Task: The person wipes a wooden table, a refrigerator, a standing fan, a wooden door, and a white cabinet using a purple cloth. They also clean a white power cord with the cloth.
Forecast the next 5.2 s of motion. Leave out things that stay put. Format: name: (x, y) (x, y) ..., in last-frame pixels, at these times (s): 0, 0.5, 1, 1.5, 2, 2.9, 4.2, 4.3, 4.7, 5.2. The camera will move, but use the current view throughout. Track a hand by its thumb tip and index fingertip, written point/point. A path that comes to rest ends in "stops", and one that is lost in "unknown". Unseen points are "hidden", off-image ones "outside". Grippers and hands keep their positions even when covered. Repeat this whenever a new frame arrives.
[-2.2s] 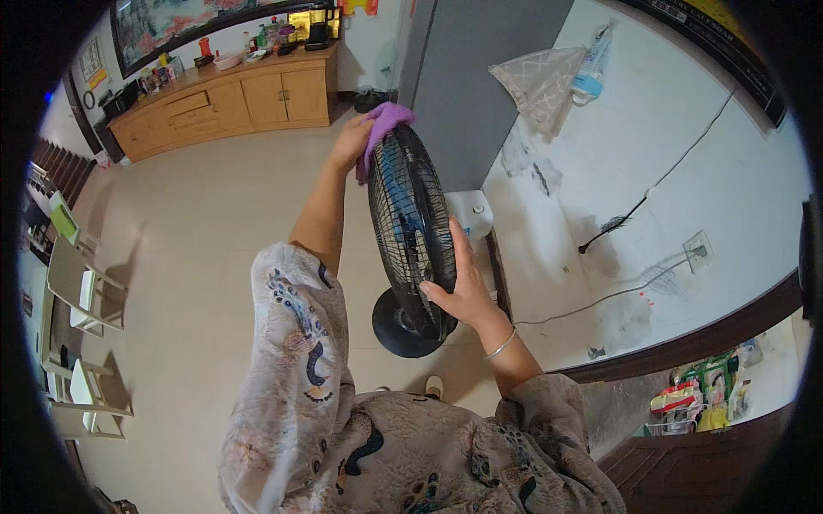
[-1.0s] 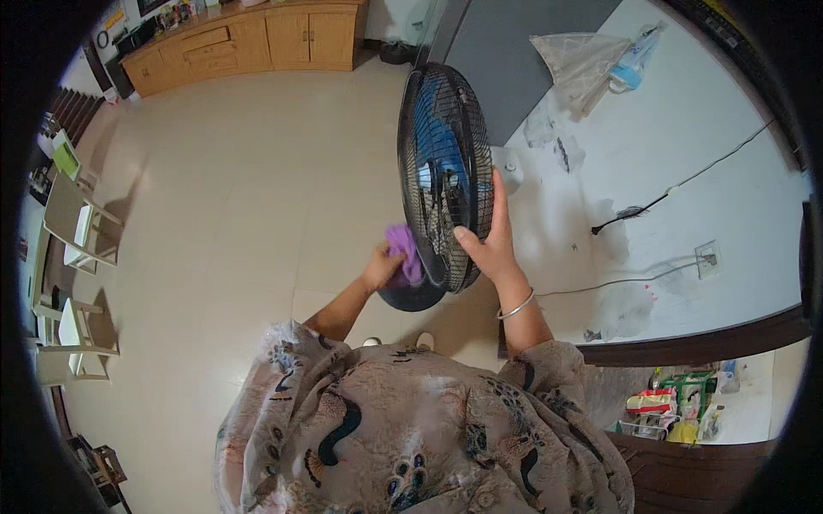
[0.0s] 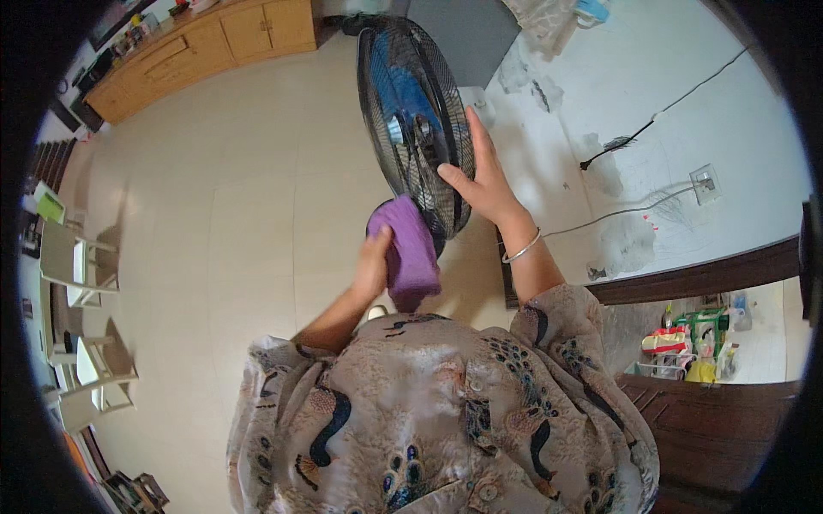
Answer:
purple cloth: (409, 251) (416, 243) (555, 290) (629, 289) (792, 266) (797, 243) (685, 320) (685, 354) (654, 464) outside
left hand: (388, 231)/(403, 221) (351, 235)/(398, 217) (527, 268)/(528, 245) (630, 271)/(629, 258) (782, 256)/(791, 253) (787, 234)/(797, 229) (676, 308)/(684, 304) (682, 335)/(689, 332) (656, 448)/(663, 448) (666, 512)/outside
right hand: (445, 170)/(474, 112) (457, 267)/(468, 216) (579, 292)/(569, 277) (638, 303)/(652, 292) (785, 288)/(794, 273) (789, 262)/(799, 254) (679, 343)/(690, 333) (677, 372)/(691, 362) (639, 479)/(657, 473) outside

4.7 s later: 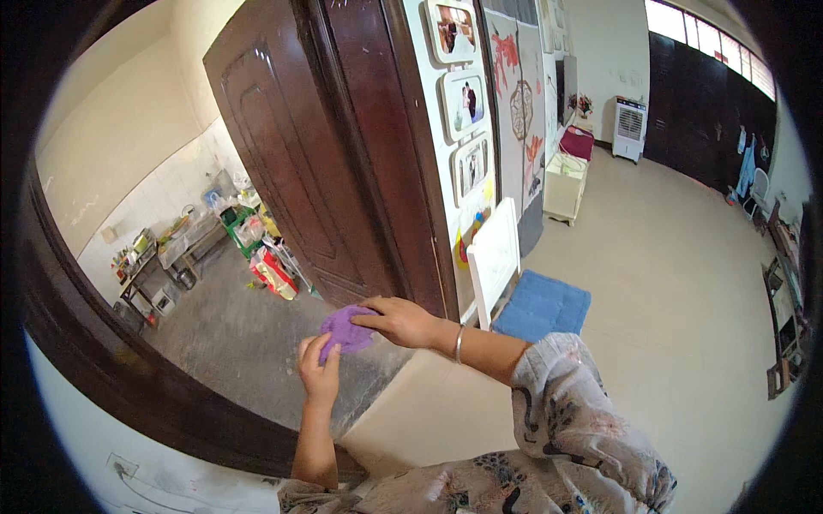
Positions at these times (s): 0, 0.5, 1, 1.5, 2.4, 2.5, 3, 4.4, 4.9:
purple cloth: (347, 330) (395, 197) (404, 61) (410, 127) (434, 222) (447, 226) (515, 211) (456, 152) (488, 130)
left hand: (332, 349)/(325, 338) (381, 216)/(378, 203) (391, 66)/(391, 57) (396, 130)/(394, 122) (423, 229)/(419, 223) (434, 226)/(428, 224) (485, 200)/(492, 208) (443, 166)/(437, 161) (447, 165)/(441, 162)
right hand: (376, 329)/(352, 320) (427, 202)/(409, 188) (426, 72)/(417, 59) (428, 125)/(414, 119) (453, 219)/(440, 215) (467, 219)/(453, 219) (525, 196)/(523, 205) (467, 156)/(456, 146) (492, 137)/(485, 128)

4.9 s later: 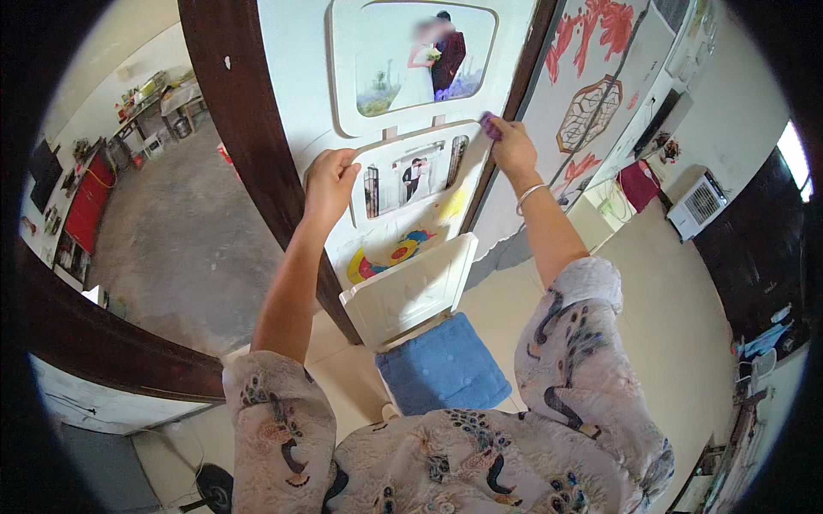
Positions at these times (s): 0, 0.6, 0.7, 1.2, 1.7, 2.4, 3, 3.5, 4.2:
purple cloth: (490, 126) (481, 116) (496, 101) outside outside (426, 135) (444, 148) (420, 233) (454, 243)
left hand: (357, 166)/(352, 155) (343, 159)/(327, 142) (345, 128)/(316, 105) (342, 30)/(336, 28) (343, 23)/(338, 32) (329, 18)/(325, 20) (344, 171)/(338, 160) (349, 247)/(347, 235) (429, 259)/(422, 241)
right hand: (492, 141)/(486, 119) (489, 127)/(481, 105) (501, 113)/(497, 89) (358, 2)/outside (497, 17)/outside (445, 152)/(429, 138) (444, 176)/(440, 153) (427, 233)/(423, 208) (465, 245)/(460, 239)

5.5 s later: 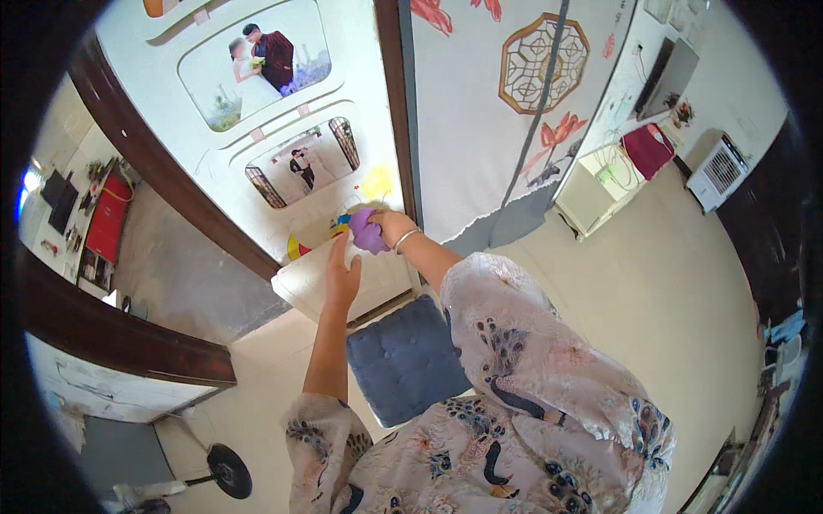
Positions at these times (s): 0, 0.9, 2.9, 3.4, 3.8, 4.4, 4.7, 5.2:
purple cloth: (368, 230) (369, 65) outside (580, 41) (611, 121) (615, 93) (609, 95) (606, 130)
left hand: (356, 259)/(345, 235) (398, 206)/(381, 195) (597, 16)/outside (581, 55)/(575, 45) (595, 121)/(584, 109) (605, 88)/(605, 89) (599, 91)/(599, 92) (592, 166)/(587, 170)
right hand: (381, 232)/(369, 221) (383, 72)/(379, 71) outside (583, 45)/(579, 40) (613, 121)/(606, 116) (619, 90)/(611, 87) (612, 89)/(606, 88) (609, 121)/(603, 124)

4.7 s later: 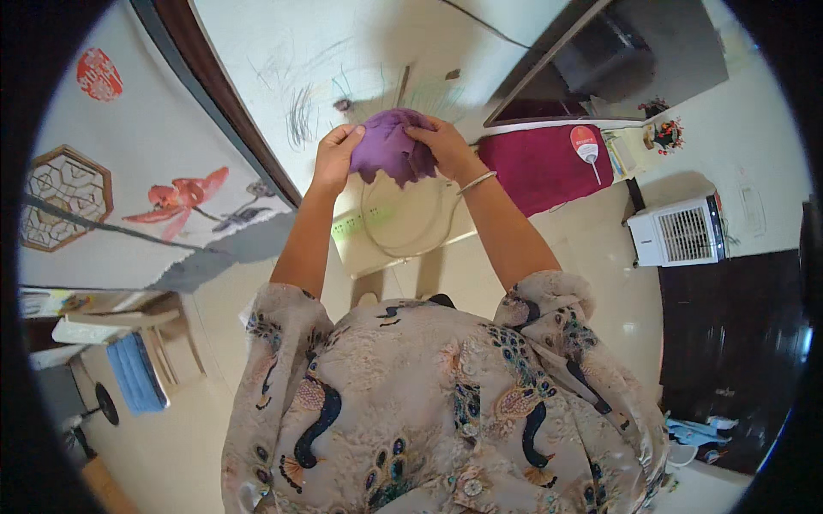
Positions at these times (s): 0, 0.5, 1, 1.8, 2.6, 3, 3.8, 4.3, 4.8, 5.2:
purple cloth: (392, 145) (422, 195) (441, 238) (339, 215) (273, 228) (284, 275) (298, 265) (299, 252) (260, 292) (281, 268)
white power cord with green power strip: (392, 221) (392, 221) (345, 206) (266, 271) (300, 315) (324, 339) (251, 320) (230, 348) (227, 318) (263, 317)
left hand: (360, 131)/(365, 133) (359, 249)/(357, 248) (383, 241)/(378, 235) (305, 242)/(299, 245) (255, 251)/(239, 243) (221, 266)/(231, 254) (196, 302)/(200, 297) (189, 405)/(185, 386) (193, 362)/(191, 351) (213, 335)/(216, 314)
right hand: (408, 131)/(400, 123) (439, 181)/(427, 181) (453, 228)/(443, 228) (345, 202)/(331, 205) (268, 218)/(264, 214) (262, 269)/(270, 268) (274, 263)/(278, 254) (285, 247)/(283, 244) (259, 279)/(259, 278) (285, 264)/(282, 258)

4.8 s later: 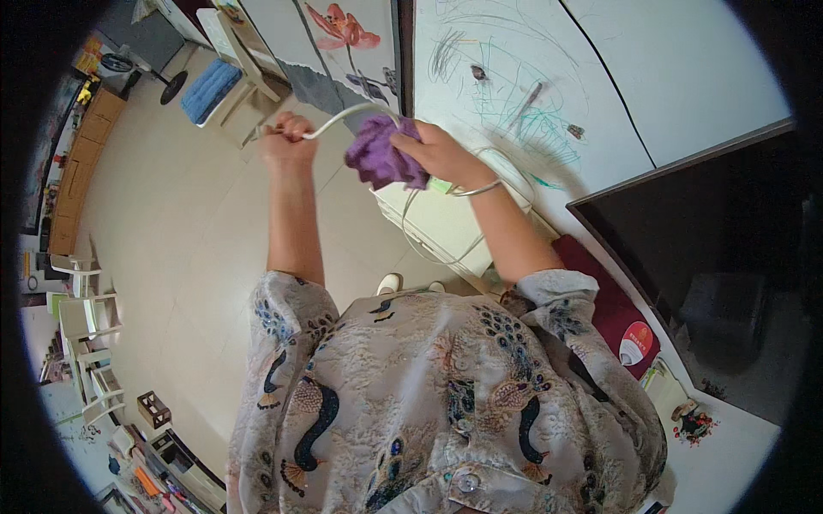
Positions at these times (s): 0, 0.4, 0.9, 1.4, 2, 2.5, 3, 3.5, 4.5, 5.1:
purple cloth: (383, 152) (416, 161) (388, 199) (439, 177) (459, 173) (343, 202) (439, 229) (444, 197) (452, 226) (448, 197)
white power cord with green power strip: (373, 109) (395, 150) (463, 179) (371, 193) (367, 216) (329, 196) (346, 232) (323, 232) (351, 218) (365, 165)
left hand: (262, 128)/(274, 119) (303, 132)/(327, 122) (309, 134)/(318, 141) (124, 263)/(129, 270) (182, 217)/(184, 221) (234, 151)/(242, 156) (97, 290)/(101, 297) (152, 298)/(157, 287) (121, 283)/(123, 286) (234, 245)/(243, 232)
right hand: (397, 143)/(395, 143) (423, 161)/(424, 156) (393, 195)/(395, 179) (447, 185)/(449, 170) (506, 147)/(471, 143) (345, 218)/(336, 207) (438, 216)/(435, 217) (441, 176)/(436, 181) (445, 203)/(451, 203) (449, 171)/(441, 178)

